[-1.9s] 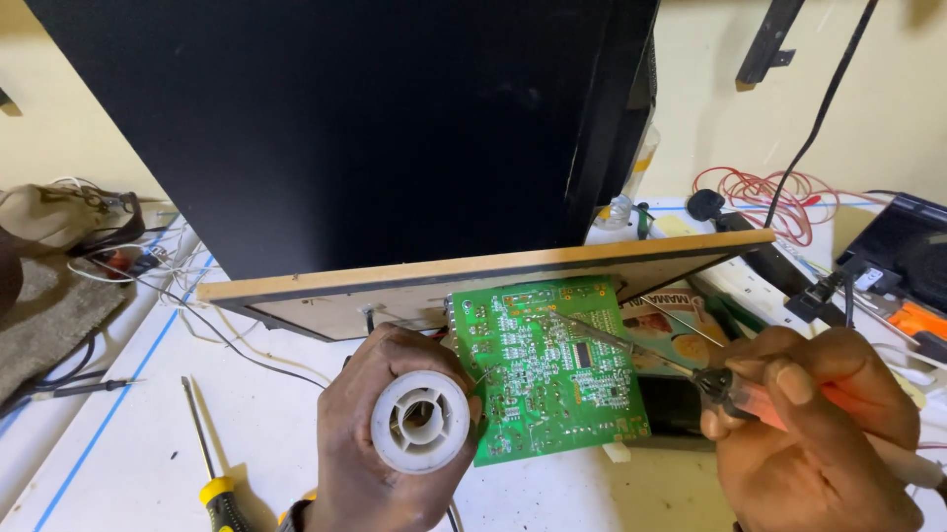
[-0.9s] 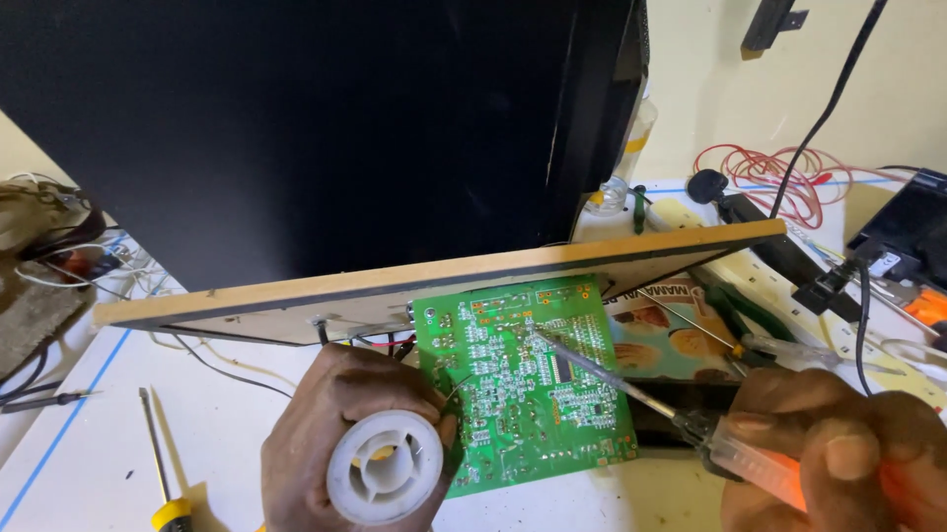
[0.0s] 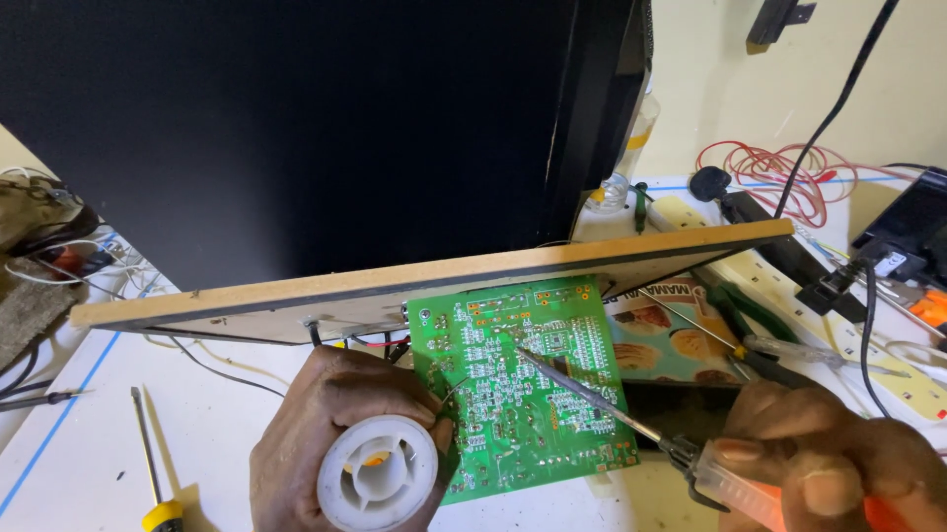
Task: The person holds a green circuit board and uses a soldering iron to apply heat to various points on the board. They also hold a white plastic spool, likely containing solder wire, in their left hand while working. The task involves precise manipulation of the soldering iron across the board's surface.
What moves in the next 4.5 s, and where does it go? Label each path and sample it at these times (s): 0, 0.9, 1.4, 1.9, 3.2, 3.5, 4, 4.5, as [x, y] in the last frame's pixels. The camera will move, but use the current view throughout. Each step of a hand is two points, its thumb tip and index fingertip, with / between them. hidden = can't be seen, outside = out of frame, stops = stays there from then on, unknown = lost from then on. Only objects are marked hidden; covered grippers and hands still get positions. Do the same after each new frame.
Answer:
orange-handled soldering iron: [707, 470] [745, 378] [724, 414] [708, 449] [674, 469] [671, 468] [659, 482] [698, 477]
white plastic solder spool: [377, 473] [358, 469] [432, 423] [431, 405] [440, 416] [444, 413] [432, 416] [444, 422]
left hand: [464, 415]/[430, 413] [448, 421]/[420, 422] [470, 379]/[454, 390] [477, 371]/[454, 373] [486, 378]/[463, 387] [487, 382]/[465, 383] [478, 370]/[459, 378] [480, 377]/[463, 389]
right hand: [811, 459]/[746, 457] [914, 375]/[774, 354] [756, 438]/[755, 414] [732, 425]/[744, 423] [693, 466]/[682, 469] [694, 461]/[724, 480] [657, 512]/[708, 527] [717, 478]/[718, 529]

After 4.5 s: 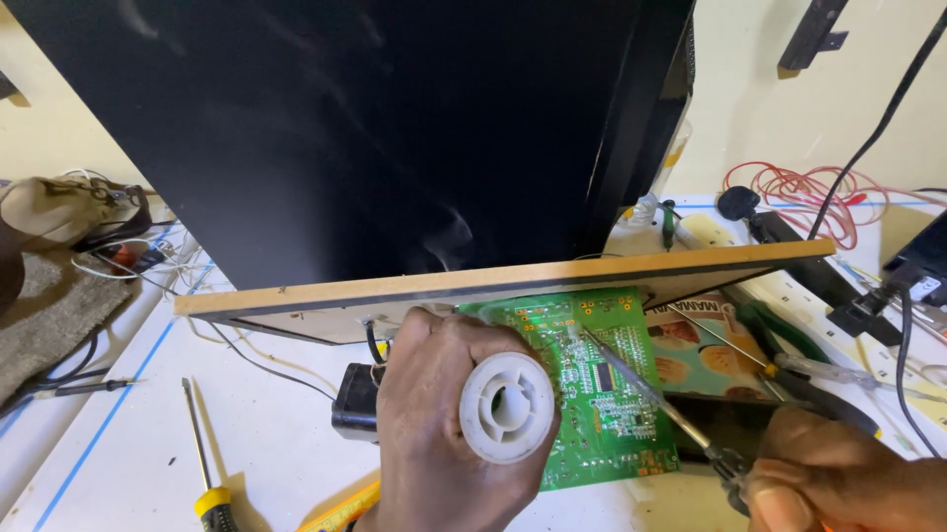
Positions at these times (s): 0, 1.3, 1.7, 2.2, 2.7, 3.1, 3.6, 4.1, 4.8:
orange-handled soldering iron: [735, 477] [706, 479] [727, 476] [712, 473] [708, 475] [724, 472] [717, 471] [901, 339] [718, 415]
white plastic solder spool: [506, 408] [513, 392] [511, 397] [517, 390] [517, 390] [483, 404] [457, 397] [479, 460] [556, 525]
left hand: [537, 370]/[525, 378] [542, 370]/[527, 367] [544, 368]/[526, 366] [550, 371]/[530, 363] [548, 370]/[532, 361] [535, 369]/[508, 365] [514, 361]/[477, 365] [529, 407]/[524, 418] [613, 489]/[620, 530]
right hand: [757, 478]/[755, 528] [719, 486]/[702, 495] [752, 471]/[723, 489] [732, 479]/[707, 467] [722, 486]/[697, 455] [745, 468]/[751, 520] [737, 470]/[724, 490] [926, 471]/[830, 450] [710, 437]/[666, 459]

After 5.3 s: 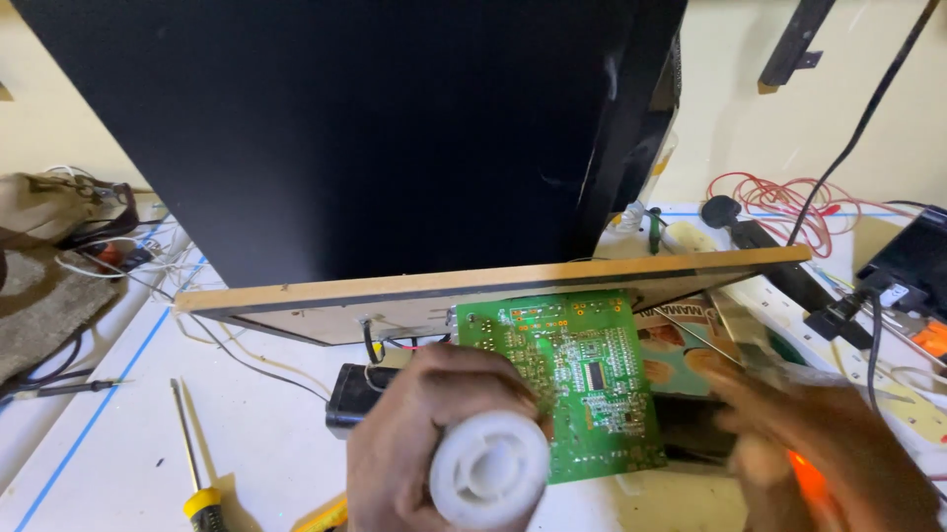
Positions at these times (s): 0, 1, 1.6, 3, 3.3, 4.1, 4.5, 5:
orange-handled soldering iron: [769, 392] [801, 330] [776, 337] [779, 366] [785, 367] [778, 364] [772, 365] [767, 374]
white plastic solder spool: [490, 470] [487, 409] [485, 402] [481, 405] [485, 413] stops
left hand: [551, 471]/[549, 432] [541, 408]/[517, 386] [540, 403]/[519, 374] [535, 402]/[513, 378] [536, 408]/[519, 386] [541, 405]/[525, 388] [541, 406]/[523, 389] [533, 406]/[519, 389]
right hand: [762, 434]/[750, 378] [902, 299]/[844, 308] [849, 311]/[820, 331] [862, 338]/[819, 355] [875, 335]/[832, 339] [855, 357]/[834, 364] [847, 357]/[821, 352] [819, 373]/[811, 337]

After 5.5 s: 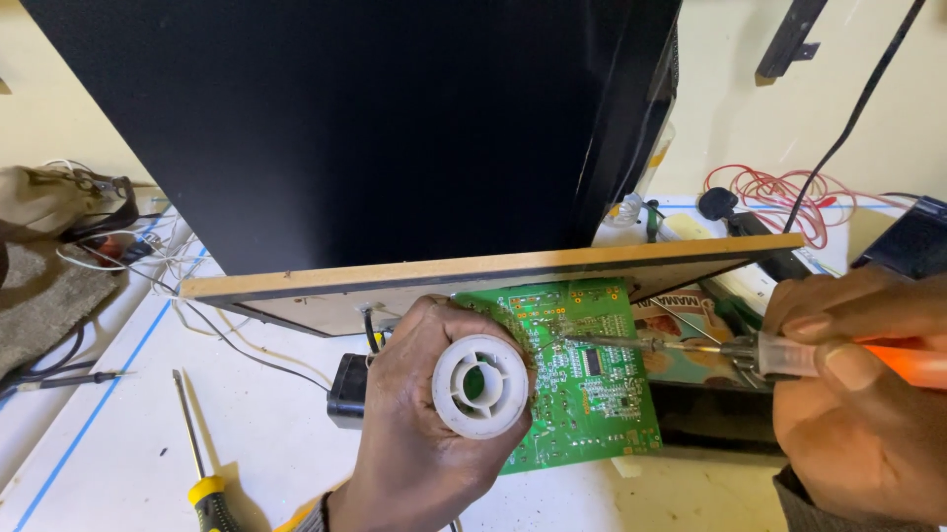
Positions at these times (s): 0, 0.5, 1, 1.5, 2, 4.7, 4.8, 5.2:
orange-handled soldering iron: [765, 353] [756, 355] [756, 334] [753, 333] [773, 318] hidden hidden [748, 460]
right hand: [844, 349]/[813, 332] [831, 354]/[802, 334] [838, 302]/[813, 317] [832, 296]/[815, 313] [866, 283]/[852, 298] unknown

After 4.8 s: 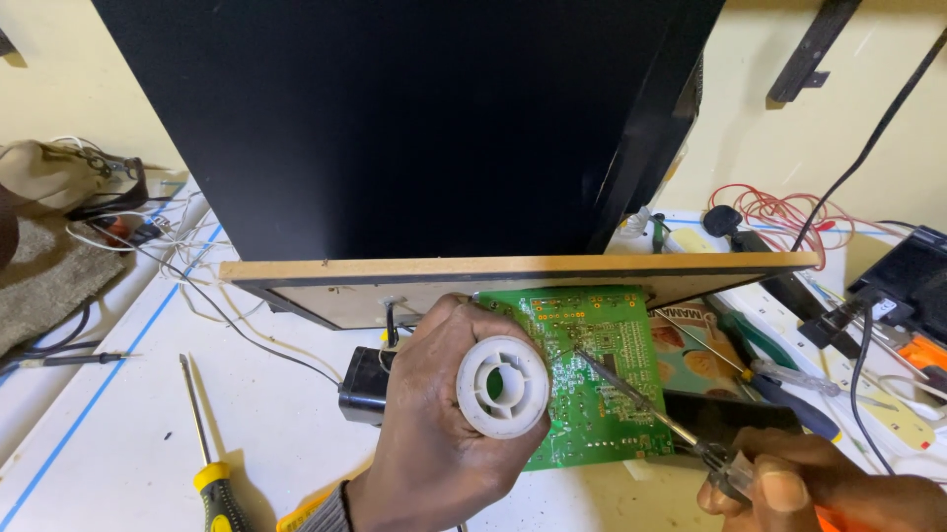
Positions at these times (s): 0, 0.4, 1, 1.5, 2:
orange-handled soldering iron: hidden [753, 473] [745, 470] [772, 478] [745, 485]

